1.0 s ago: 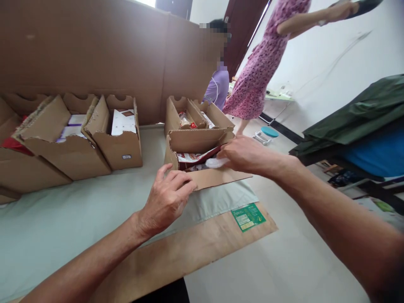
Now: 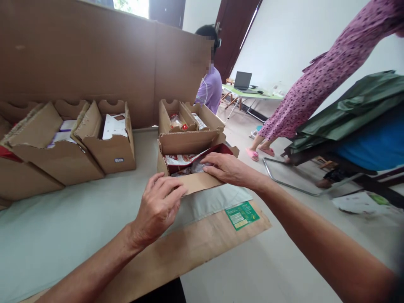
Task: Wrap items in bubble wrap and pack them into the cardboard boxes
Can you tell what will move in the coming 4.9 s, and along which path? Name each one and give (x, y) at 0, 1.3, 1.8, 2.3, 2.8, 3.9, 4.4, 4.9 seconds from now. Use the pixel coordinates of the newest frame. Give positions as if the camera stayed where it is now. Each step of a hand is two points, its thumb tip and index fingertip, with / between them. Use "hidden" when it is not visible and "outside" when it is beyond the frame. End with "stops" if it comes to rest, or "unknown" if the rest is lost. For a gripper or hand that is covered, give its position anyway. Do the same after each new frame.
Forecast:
cardboard box with red and white packets: (193, 164) (193, 168) (141, 163) (101, 176) (164, 212) (169, 173) (159, 164) (155, 146)
bubble wrap sheet: (201, 167) hidden hidden hidden (190, 197) hidden hidden hidden
left hand: (176, 193)/(187, 190) (170, 176)/(162, 160) (88, 183)/(101, 157) (48, 196)/(71, 168) (118, 216)/(128, 192) (141, 163)/(140, 149) (141, 167)/(141, 154) (153, 177)/(140, 156)
right hand: (204, 166)/(198, 165) (223, 166)/(213, 156) (206, 161)/(193, 139) (183, 165)/(175, 142) (200, 231)/(201, 200) (180, 203)/(189, 179) (171, 197)/(183, 172) (165, 176)/(175, 156)

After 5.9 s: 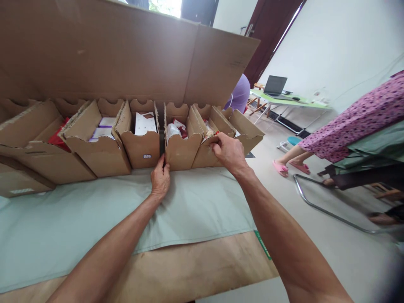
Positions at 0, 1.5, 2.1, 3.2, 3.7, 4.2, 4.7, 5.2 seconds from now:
cardboard box with red and white packets: (182, 139) (173, 126) stops
cardboard box with white carton: (142, 136) (149, 153) (198, 233) (209, 161) stops
bubble wrap sheet: hidden hidden hidden hidden outside outside (136, 280) (133, 287)
left hand: (167, 165)/(165, 154) (141, 270)/(153, 251) (145, 278)/(143, 232) (38, 240)/(43, 218) outside outside outside (112, 271)/(124, 271)

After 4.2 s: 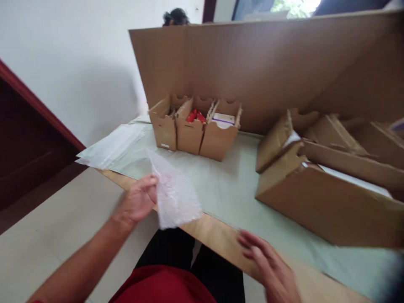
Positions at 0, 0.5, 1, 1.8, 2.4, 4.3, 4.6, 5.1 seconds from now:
bubble wrap sheet: (174, 192) (236, 241) (234, 244) (236, 233) (238, 236) (197, 194) (201, 207) (199, 199)
left hand: (160, 180)/(164, 179) (229, 295)/outside (221, 222)/(226, 229) (215, 215)/(220, 207) (200, 192)/(196, 191) (176, 210)/(183, 203) unknown
right hand: (252, 241)/(241, 229) (262, 251)/(256, 250) (282, 259)/(275, 264) (257, 275)/(251, 255) outside (241, 232)/(233, 232) (259, 266)/(249, 239) (258, 222)/(259, 228)

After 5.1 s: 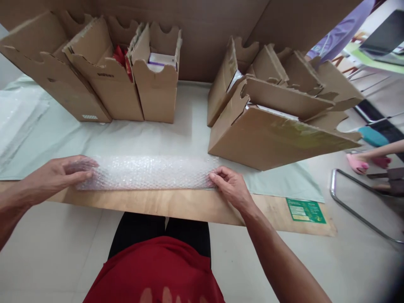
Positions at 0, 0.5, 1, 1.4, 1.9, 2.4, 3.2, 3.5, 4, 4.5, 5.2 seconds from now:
bubble wrap sheet: (150, 173) (150, 172) (158, 181) (190, 196) (194, 184) (195, 165) (193, 157) (191, 170) (188, 163) (188, 177) (195, 197)
left hand: (95, 171)/(96, 166) (98, 169)/(90, 158) (103, 161)/(105, 152) (178, 126)/(186, 127) (187, 131)/(199, 127) (175, 193)/(184, 184) (180, 187)/(184, 176) (175, 185)/(180, 183) (178, 173)/(181, 161) (176, 172)/(177, 162) (190, 195)/(189, 182)
right hand: (209, 173)/(211, 178) (206, 170)/(208, 161) (211, 190)/(209, 179) (202, 236)/(205, 241) (196, 220)/(206, 197) (212, 190)/(202, 179) (197, 189)/(188, 182) (199, 190)/(193, 181) (193, 188)/(186, 177) (193, 188)/(193, 175) (205, 213)/(204, 182)

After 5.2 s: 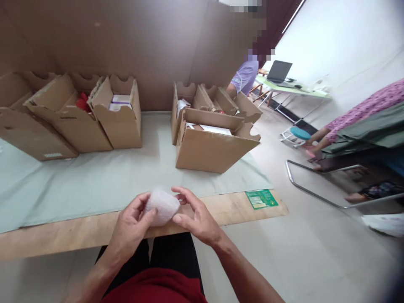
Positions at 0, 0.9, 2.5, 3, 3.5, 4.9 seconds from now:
cardboard box with white carton: (213, 143) (218, 143) (218, 143) (203, 160) (211, 165) (170, 142)
bubble wrap sheet: (162, 207) (258, 131) (243, 160) (243, 160) (243, 160) hidden
left hand: (158, 206)/(157, 196) (201, 142)/(210, 139) (187, 150)/(177, 125) (170, 179)/(163, 160) (160, 188)/(150, 163) (153, 161)/(150, 147)
right hand: (169, 217)/(168, 192) (256, 124)/(257, 124) (267, 150)/(268, 141) (230, 173)/(232, 155) (229, 182)/(234, 164) (179, 178)/(182, 169)

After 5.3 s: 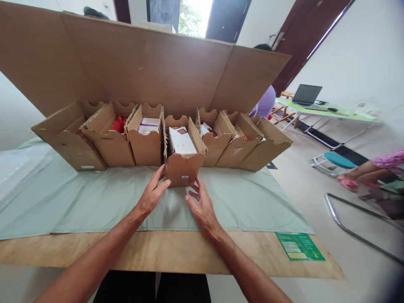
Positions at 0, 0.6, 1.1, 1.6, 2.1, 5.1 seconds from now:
cardboard box with white carton: (183, 153) (185, 140) (181, 133) stops
cardboard box with purple and white cartons: (147, 136) (147, 136) (147, 136) (148, 134) (163, 189) (206, 171)
left hand: (169, 178)/(166, 163) (171, 160)/(170, 154) (177, 171)/(170, 161) (164, 208)/(171, 200) (114, 182)/(110, 172) (3, 220)/(10, 218)
right hand: (186, 194)/(194, 175) (188, 197)/(187, 183) (190, 196)/(187, 187) (156, 138)/(154, 128) (204, 202)/(199, 208) (221, 211)/(221, 205)

